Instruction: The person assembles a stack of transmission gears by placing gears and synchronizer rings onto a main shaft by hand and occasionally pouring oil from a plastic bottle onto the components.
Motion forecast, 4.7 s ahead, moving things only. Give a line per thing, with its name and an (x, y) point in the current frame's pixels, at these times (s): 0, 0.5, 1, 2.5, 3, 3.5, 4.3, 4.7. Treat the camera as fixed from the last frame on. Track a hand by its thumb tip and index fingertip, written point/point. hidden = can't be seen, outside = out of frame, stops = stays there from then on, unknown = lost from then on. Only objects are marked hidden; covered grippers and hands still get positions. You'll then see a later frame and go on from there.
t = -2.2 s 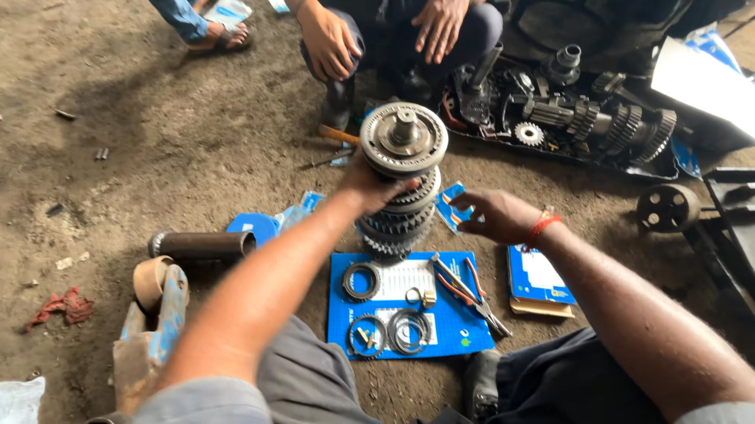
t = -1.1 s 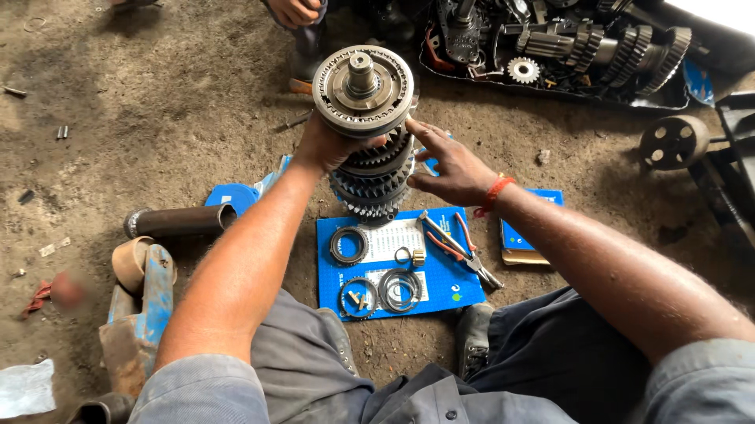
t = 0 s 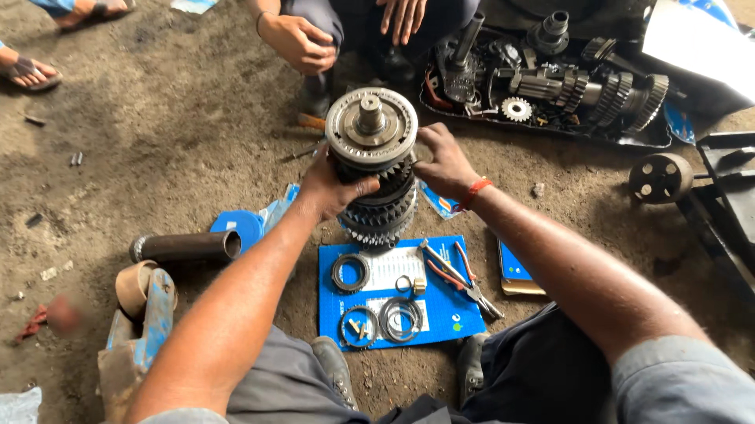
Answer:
plastic oil bottle with blue cap: hidden hidden (270, 253) hidden (264, 259) (299, 263) (488, 201) (501, 213)
left hand: (380, 185)/(353, 135) (375, 189)/(343, 139) (360, 155)/(348, 149) unknown
right hand: (415, 167)/(406, 135) (405, 255)/(380, 233) (444, 243)/(430, 224) (391, 304)/(380, 294) (369, 309)/(357, 286) (329, 291)/(327, 229) (495, 234)/(488, 192) (506, 247)/(500, 209)

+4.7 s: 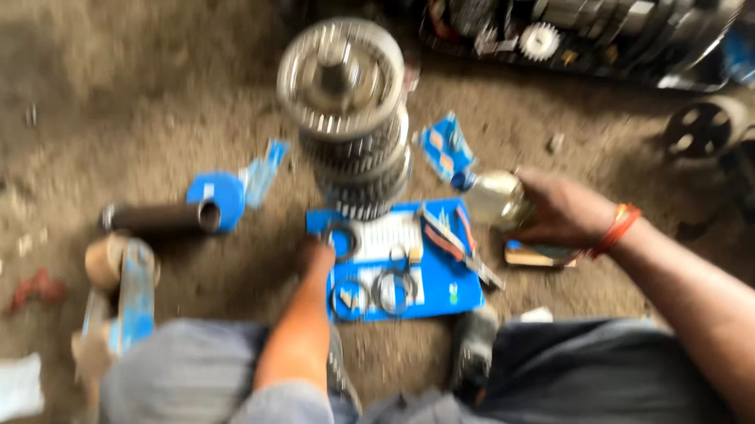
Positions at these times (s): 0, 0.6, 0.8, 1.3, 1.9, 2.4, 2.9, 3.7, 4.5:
plastic oil bottle with blue cap: (505, 203) (517, 201) (509, 208) (506, 218) (530, 78) (488, 6) outside outside outside
toothed steel gear ring: (340, 241) (356, 250) (353, 256) (291, 423) (246, 137) (261, 127) (266, 130) (257, 139) (255, 105)
synchronizer ring: (340, 240) (357, 249) (357, 255) (301, 419) (263, 134) (276, 124) (278, 129) (271, 136) (271, 102)
left hand: (330, 242)/(317, 239) (346, 244)/(340, 247) (355, 234)/(355, 238) (349, 238)/(360, 238) (336, 124)/(340, 95) (346, 122)/(350, 100) (344, 126)/(351, 109) (338, 133)/(345, 117) (323, 102)/(336, 77)
right hand: (506, 238)/(504, 190) (507, 235)/(504, 178) (503, 237)/(508, 187) (499, 235)/(509, 177) (558, 117)/(565, 16) (580, 36)/outside outside outside outside

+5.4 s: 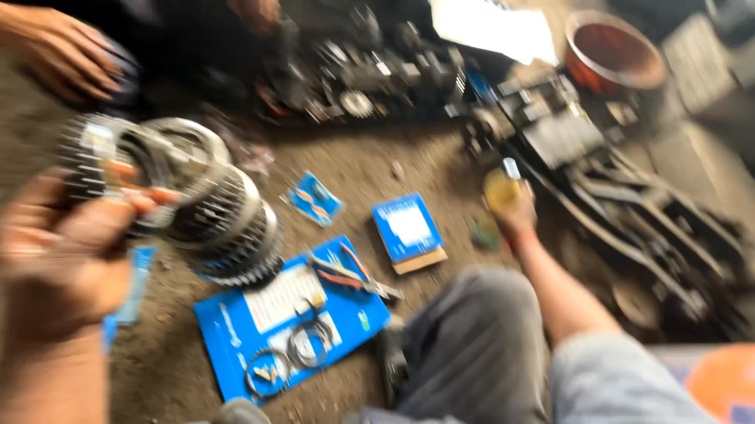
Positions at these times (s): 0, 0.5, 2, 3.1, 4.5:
plastic oil bottle with blue cap: (501, 198) (491, 248) hidden outside outside
toothed steel gear ring: (100, 171) (114, 208) (230, 272) (255, 249) (135, 250)
synchronizer ring: (124, 171) (136, 205) (246, 264) (264, 246) (249, 205)
left hand: (118, 209)/(116, 185) (112, 228)/(125, 202) (255, 301)/(216, 250) (271, 287)/(267, 249) (134, 269)/(120, 216)
right hand: (485, 198)/(506, 182) (485, 247)/(518, 226) (260, 331)/(228, 230) (283, 293)/(244, 216) (263, 238)/(236, 138)

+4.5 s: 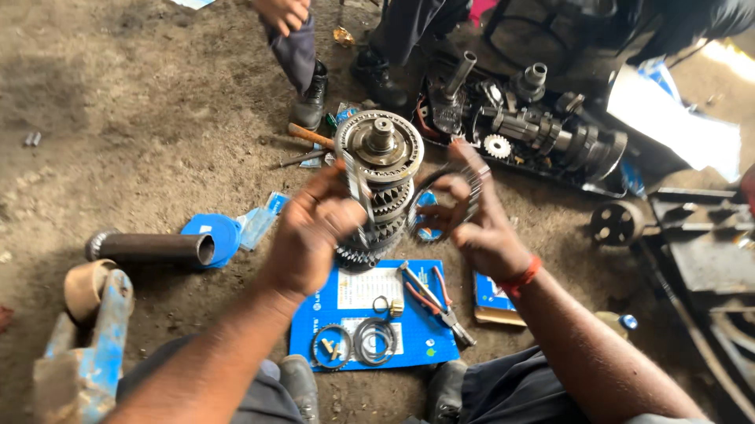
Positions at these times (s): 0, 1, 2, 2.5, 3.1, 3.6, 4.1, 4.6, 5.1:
toothed steel gear ring: (356, 198) (278, 163) (282, 154) (290, 155) (295, 161) (304, 162) (308, 165) (320, 167) (354, 142)
synchronizer ring: (446, 203) (379, 134) (368, 140) (370, 136) (378, 138) (384, 141) (383, 142) (387, 140) (415, 138)
left hand: (353, 211)/(356, 169) (289, 160)/(290, 159) (300, 167)/(299, 166) (312, 172)/(309, 162) (317, 179)/(313, 173) (325, 182)/(322, 178) (330, 185)/(327, 181) (338, 189)/(333, 185) (365, 165)/(351, 135)
right hand: (457, 234)/(453, 147) (407, 160)/(406, 153) (369, 149)/(375, 144) (367, 149)/(380, 134) (376, 157)/(393, 78) (384, 162)/(371, 103) (382, 162)/(371, 110) (376, 162)/(373, 112) (472, 216)/(480, 167)

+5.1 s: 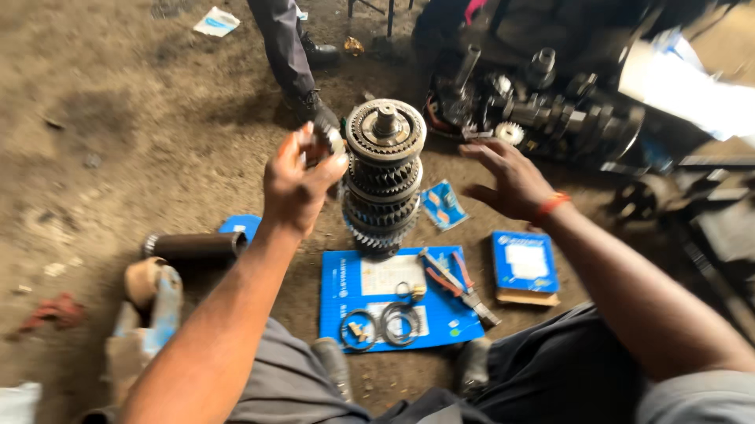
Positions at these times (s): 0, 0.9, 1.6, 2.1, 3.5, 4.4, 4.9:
toothed steel gear ring: (329, 141) (377, 135) (389, 133) (369, 141) hidden (389, 142) (405, 142)
left hand: (344, 160)/(329, 136) (379, 163)/(363, 102) (461, 225)/(436, 181) (372, 127)/(356, 108) (355, 160)/(340, 159) (405, 147)/(377, 117) (396, 154)/(380, 132)
right hand: (463, 192)/(462, 145) (489, 225)/(483, 180) (482, 227)/(475, 184) (487, 231)/(479, 193) (459, 243)/(446, 211) (285, 171)/(279, 133) (410, 179)/(401, 160)

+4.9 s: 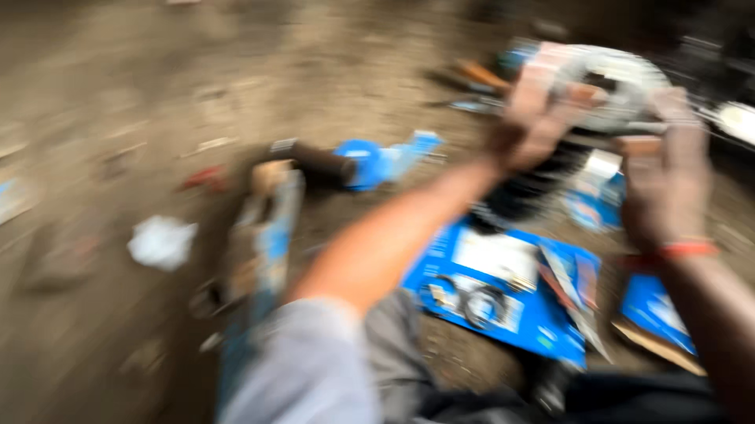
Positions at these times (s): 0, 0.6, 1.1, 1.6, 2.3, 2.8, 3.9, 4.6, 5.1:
toothed steel gear ring: (608, 88) (593, 104) (596, 98) (602, 92) (603, 91) (605, 99) (606, 98) (599, 98) (620, 101)
left hand: (586, 102)/(577, 67) (560, 99)/(548, 60) (557, 95)/(546, 58) (564, 111)/(554, 57) (562, 110)/(573, 78) (589, 118)/(572, 103) (591, 128)/(576, 63) (595, 111)/(555, 59) (601, 151)/(589, 116)
right hand: (594, 139)/(593, 111) (634, 154)/(649, 142) (611, 160)/(650, 127) (597, 134)/(667, 75) (602, 136)/(641, 93) (577, 164)/(616, 108) (665, 164)/(753, 77) (657, 186)/(696, 127) (603, 193)/(649, 112)

